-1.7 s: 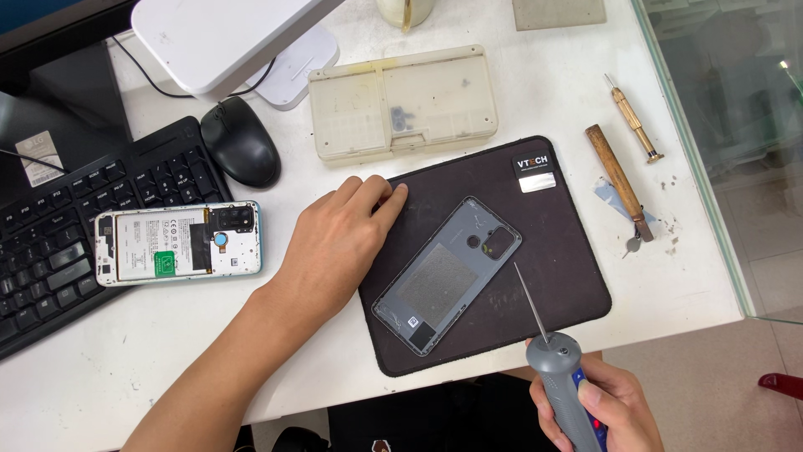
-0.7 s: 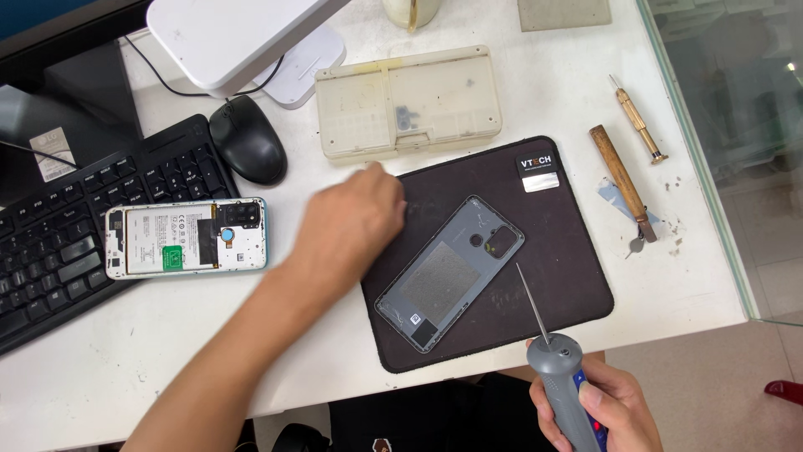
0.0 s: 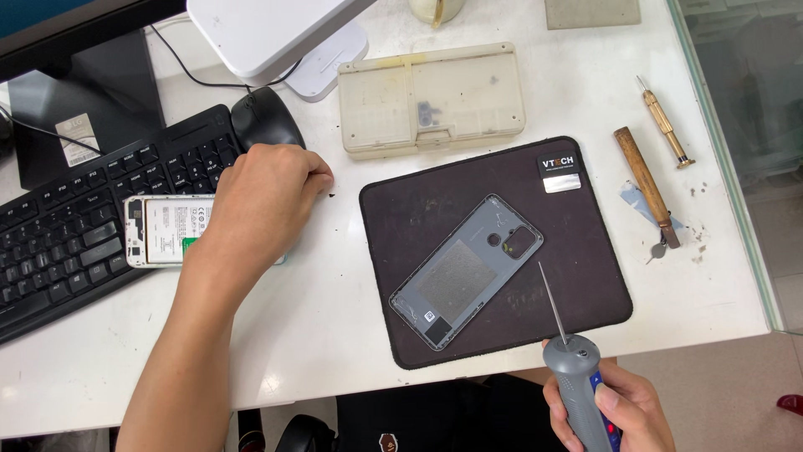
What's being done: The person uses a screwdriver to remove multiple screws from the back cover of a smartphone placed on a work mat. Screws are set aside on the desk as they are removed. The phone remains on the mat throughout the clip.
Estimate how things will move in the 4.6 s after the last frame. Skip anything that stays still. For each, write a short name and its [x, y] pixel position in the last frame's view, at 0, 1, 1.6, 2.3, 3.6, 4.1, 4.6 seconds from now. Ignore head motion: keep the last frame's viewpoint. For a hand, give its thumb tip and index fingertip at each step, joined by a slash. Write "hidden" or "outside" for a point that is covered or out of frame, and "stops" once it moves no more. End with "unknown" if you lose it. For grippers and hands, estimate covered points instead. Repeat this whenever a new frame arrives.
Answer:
gray electric screwdriver: [580, 383] [607, 370] [600, 371] [595, 375] stops
gray phone back cover: [467, 272] [463, 256] stops
left hand: [324, 182]/[322, 184] [459, 279]/[422, 277] stops
right hand: [596, 386]/[553, 352] [606, 396]/[606, 333] [601, 400]/[593, 331] [598, 409]/[586, 333] stops

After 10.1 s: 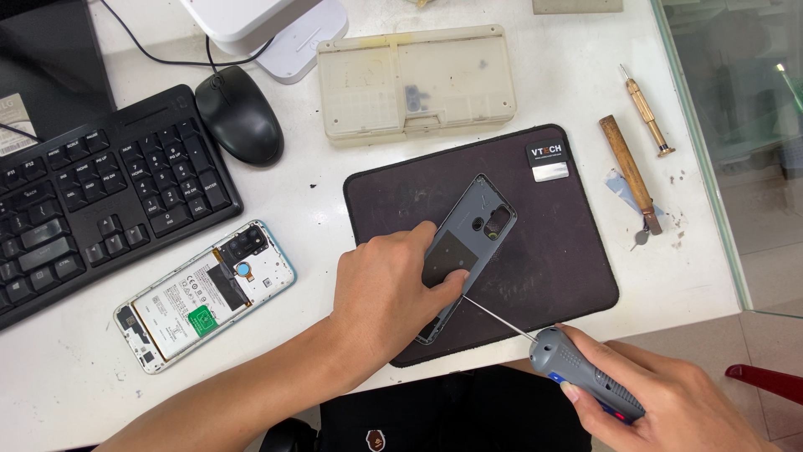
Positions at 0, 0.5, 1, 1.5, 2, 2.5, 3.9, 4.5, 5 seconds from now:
gray electric screwdriver: [575, 368] [575, 368] [576, 372] [576, 370] [577, 369] [576, 370] [574, 369] [577, 366] [592, 370]
right hand: [579, 403]/[568, 333] [581, 404]/[570, 334] [580, 408]/[567, 337] [579, 405]/[568, 333] [582, 405]/[570, 335] [579, 406]/[568, 335] [577, 403]/[566, 334] [580, 402]/[570, 332] [594, 394]/[596, 335]

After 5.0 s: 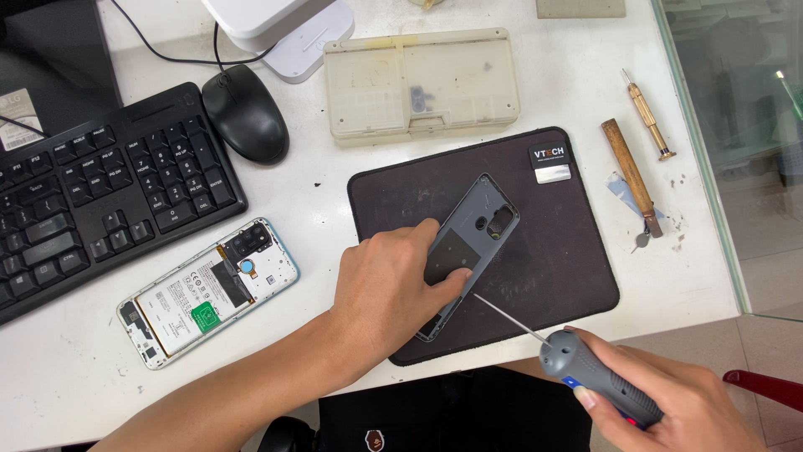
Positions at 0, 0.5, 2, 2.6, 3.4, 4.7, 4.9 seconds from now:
gray electric screwdriver: [588, 373] [583, 387] [573, 368] [578, 361] [590, 386] [587, 393] [587, 394]
gray phone back cover: [460, 256] [482, 241] [482, 241] [482, 241] [476, 261] [483, 265] [483, 265]
left hand: [461, 280]/[429, 269] [510, 317]/[510, 280] [290, 173]/[302, 173] [301, 182]/[288, 196] [474, 292]/[445, 269] [481, 293]/[450, 273] [481, 294]/[450, 275]
right hand: [590, 396]/[592, 338] [606, 381]/[554, 363] [598, 363]/[543, 342] [602, 356]/[551, 331] [592, 403]/[597, 354] [591, 421]/[591, 352] [590, 420]/[591, 353]

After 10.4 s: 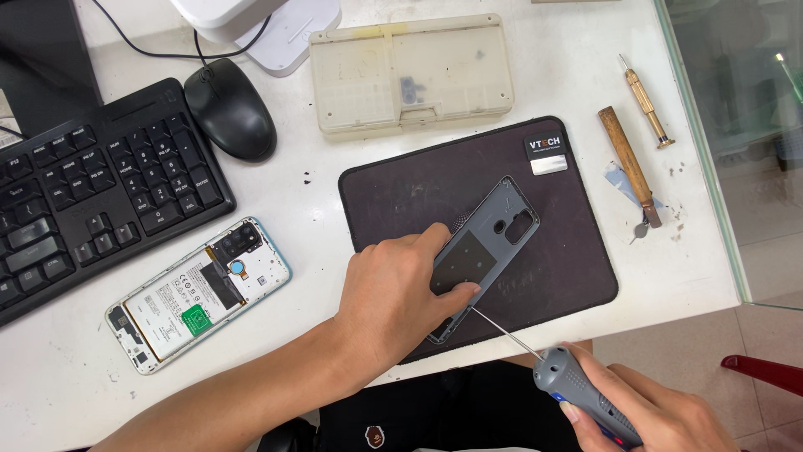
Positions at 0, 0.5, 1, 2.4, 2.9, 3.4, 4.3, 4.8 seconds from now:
gray electric screwdriver: [576, 389] [577, 390] [575, 394] [574, 393] [602, 404] [532, 384] [591, 364] [584, 361]
left hand: [469, 293]/[438, 275] [469, 293]/[437, 273] [469, 291]/[437, 274] [467, 292]/[436, 273] [499, 297]/[491, 244] [497, 287]/[507, 298] [362, 181]/[379, 151] [291, 177]/[294, 181]
right hand: [580, 417]/[580, 350] [582, 416]/[583, 350] [579, 418]/[584, 356] [578, 416]/[581, 354] [612, 411]/[592, 365] [547, 395]/[517, 373] [581, 373]/[585, 324] [579, 371]/[585, 324]

